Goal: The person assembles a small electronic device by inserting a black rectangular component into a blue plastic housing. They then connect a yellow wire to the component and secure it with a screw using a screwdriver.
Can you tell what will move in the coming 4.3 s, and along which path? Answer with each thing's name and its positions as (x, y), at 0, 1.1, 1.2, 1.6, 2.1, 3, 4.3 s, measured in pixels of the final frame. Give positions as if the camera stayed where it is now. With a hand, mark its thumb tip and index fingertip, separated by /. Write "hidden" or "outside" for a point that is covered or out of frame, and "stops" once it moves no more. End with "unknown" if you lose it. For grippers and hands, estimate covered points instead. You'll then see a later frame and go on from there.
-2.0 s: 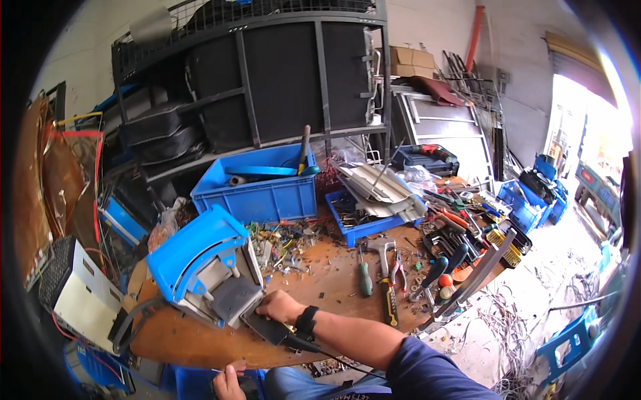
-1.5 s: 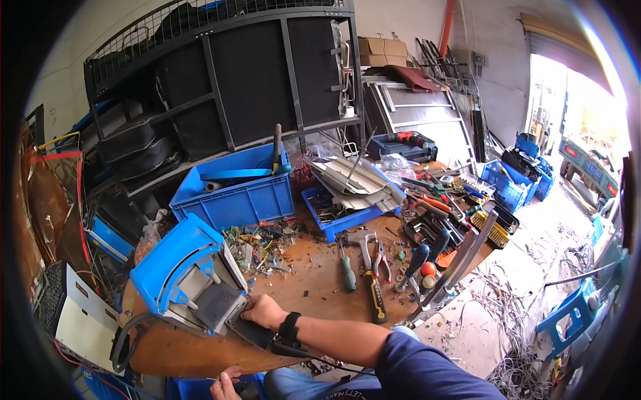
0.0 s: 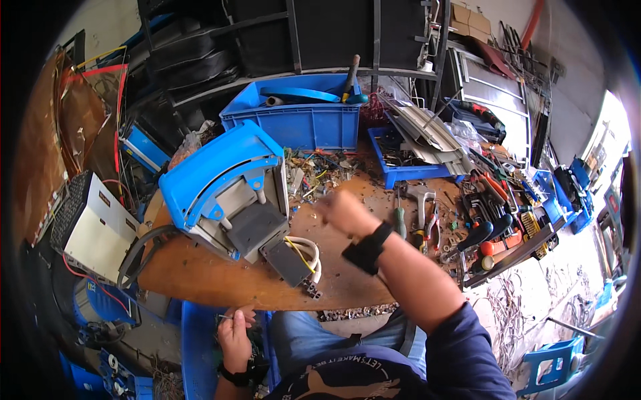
small metal hex key: (225, 316) (311, 278) (312, 276) (306, 274) (302, 274) (300, 275) (299, 279)
left hand: (239, 311)/(252, 309) (290, 290)/(287, 280) (285, 290)/(280, 275) (291, 294)/(299, 265) (288, 298)/(291, 264) (287, 298)/(288, 266) (288, 298)/(286, 268)
right hand: (318, 218)/(319, 216) (319, 286)/(320, 288) (321, 277)/(319, 283) (312, 274)/(308, 284) (310, 277)/(306, 287) (309, 280)/(304, 288) (305, 281)/(302, 291)

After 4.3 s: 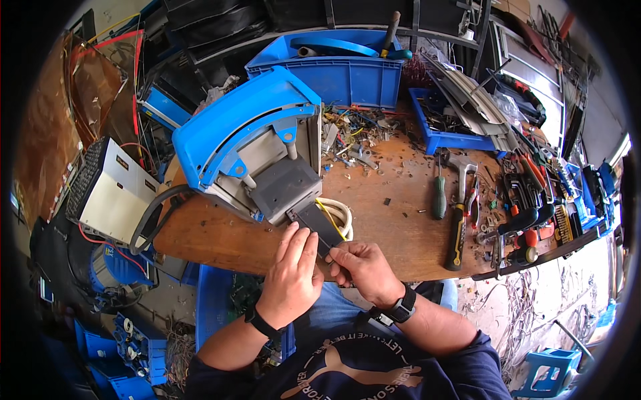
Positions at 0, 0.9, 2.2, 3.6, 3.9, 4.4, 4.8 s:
small metal hex key: (327, 247) (321, 255) (323, 255) (319, 221) (315, 219) stops
left hand: (313, 269)/(313, 235) (313, 268)/(313, 235) (321, 245)/(309, 247) (318, 254)/(300, 264) (323, 253)/(305, 236) (321, 246)/(304, 228) (322, 242)/(303, 227)
right hand: (333, 250)/(329, 261) (324, 257)/(323, 263) (315, 260)/(322, 273) (344, 224)/(343, 222) (337, 223)/(338, 221) (334, 222)/(334, 220) (332, 217)/(333, 215)

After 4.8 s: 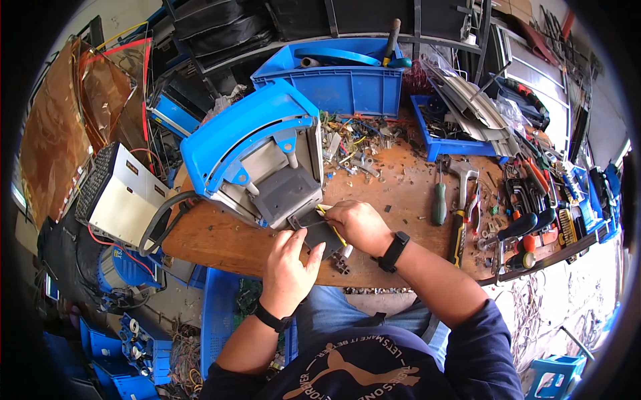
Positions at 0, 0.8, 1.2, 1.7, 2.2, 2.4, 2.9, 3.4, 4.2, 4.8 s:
left hand: (322, 247)/(304, 233) (321, 243)/(306, 232) (311, 232)/(301, 228) (307, 233)/(292, 226) (301, 229)/(282, 227) (302, 229)/(284, 230) (301, 230)/(282, 231) (299, 229)/(285, 229) (294, 235)/(282, 233) (281, 236)/(271, 235)
right hand: (333, 223)/(334, 221) (337, 221)/(335, 219) (335, 224)/(334, 222) (332, 223)/(333, 222) (330, 222)/(325, 218) (330, 223)/(328, 219) (332, 219)/(333, 215) (332, 205)/(334, 202) (324, 195)/(322, 207) (288, 244)/(287, 236)

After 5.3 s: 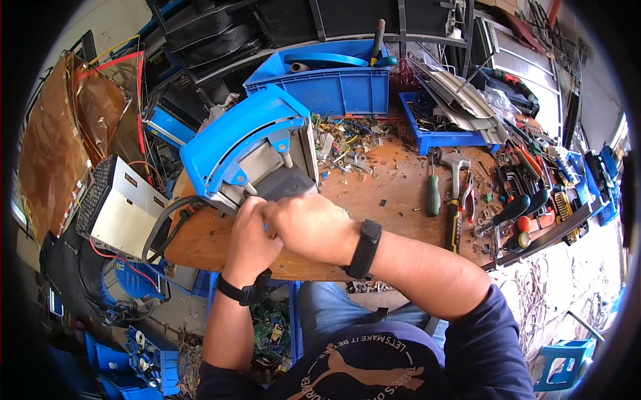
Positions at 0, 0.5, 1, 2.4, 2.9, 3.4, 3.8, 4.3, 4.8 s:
small metal hex key: hidden (308, 221) (307, 221) (307, 221) (310, 218) (309, 215) (308, 216) (293, 208) (295, 209)
left hand: (281, 228)/(273, 218) (300, 231)/(276, 225) (296, 227)/(277, 225) (296, 226)/(279, 224) (297, 227)/(279, 225) (297, 228)/(282, 226) (297, 227)/(281, 226) (297, 227)/(281, 223) (299, 215)/(285, 210)
right hand: (280, 224)/(283, 219) (331, 202)/(324, 212) (324, 206)/(317, 213) (323, 208)/(313, 212) (326, 201)/(327, 206) (320, 204)/(326, 201) (321, 204)/(324, 197) (301, 197)/(300, 189) (277, 215)/(281, 212)

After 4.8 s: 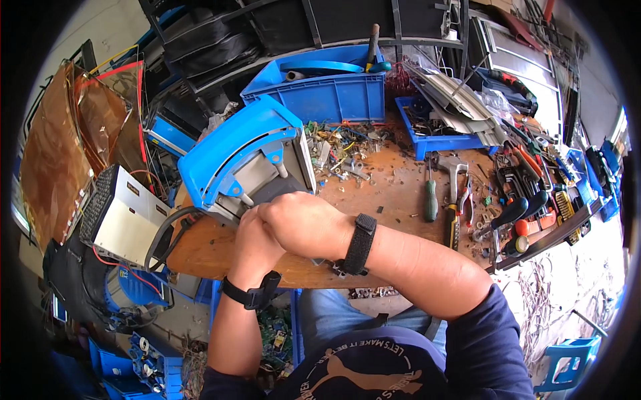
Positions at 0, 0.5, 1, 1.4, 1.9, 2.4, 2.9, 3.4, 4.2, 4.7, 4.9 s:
small metal hex key: (290, 218) (291, 220) (306, 236) (304, 230) (305, 230) (304, 231) (304, 228) stops
left hand: (295, 224)/(282, 218) (289, 236)/(283, 233) (299, 243)/(293, 230) (289, 241)/(274, 235) (292, 237)/(272, 238) (293, 236)/(275, 237) (293, 236)/(274, 237) (294, 235)/(276, 237) (294, 236)/(276, 237) (294, 237)/(278, 234) (296, 244)/(275, 239)
right hand: (273, 224)/(277, 221) (296, 207)/(300, 208) (331, 232)/(330, 230) (330, 229)/(325, 226) (328, 230)/(322, 227) (325, 230)/(322, 228) (324, 225)/(323, 224) (323, 222)/(323, 220) (319, 222)/(322, 210) (317, 220)/(321, 210) (319, 216)/(323, 206)

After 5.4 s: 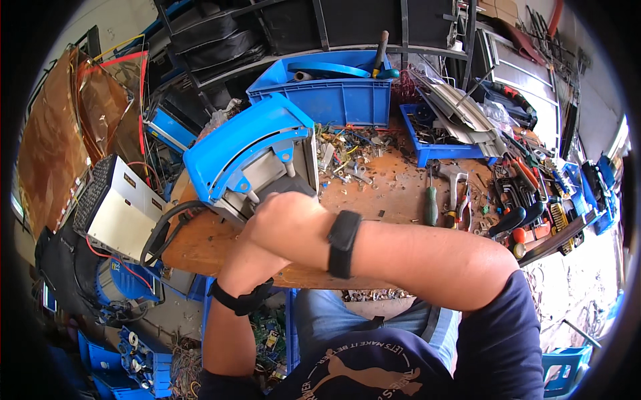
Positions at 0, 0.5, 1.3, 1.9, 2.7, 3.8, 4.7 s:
small metal hex key: hidden hidden (321, 241) (312, 232) (310, 230) (313, 228) (312, 225)
left hand: (308, 247)/(297, 233) (288, 255)/(278, 247) (306, 247)/(306, 239) (291, 238)/(281, 209) (296, 235)/(284, 207) stops
right hand: (288, 237)/(283, 226) (279, 240)/(282, 228) (334, 239)/(333, 240) (331, 234)/(330, 230) (328, 230)/(326, 229) (333, 226)/(331, 224) (330, 219)/(326, 217)

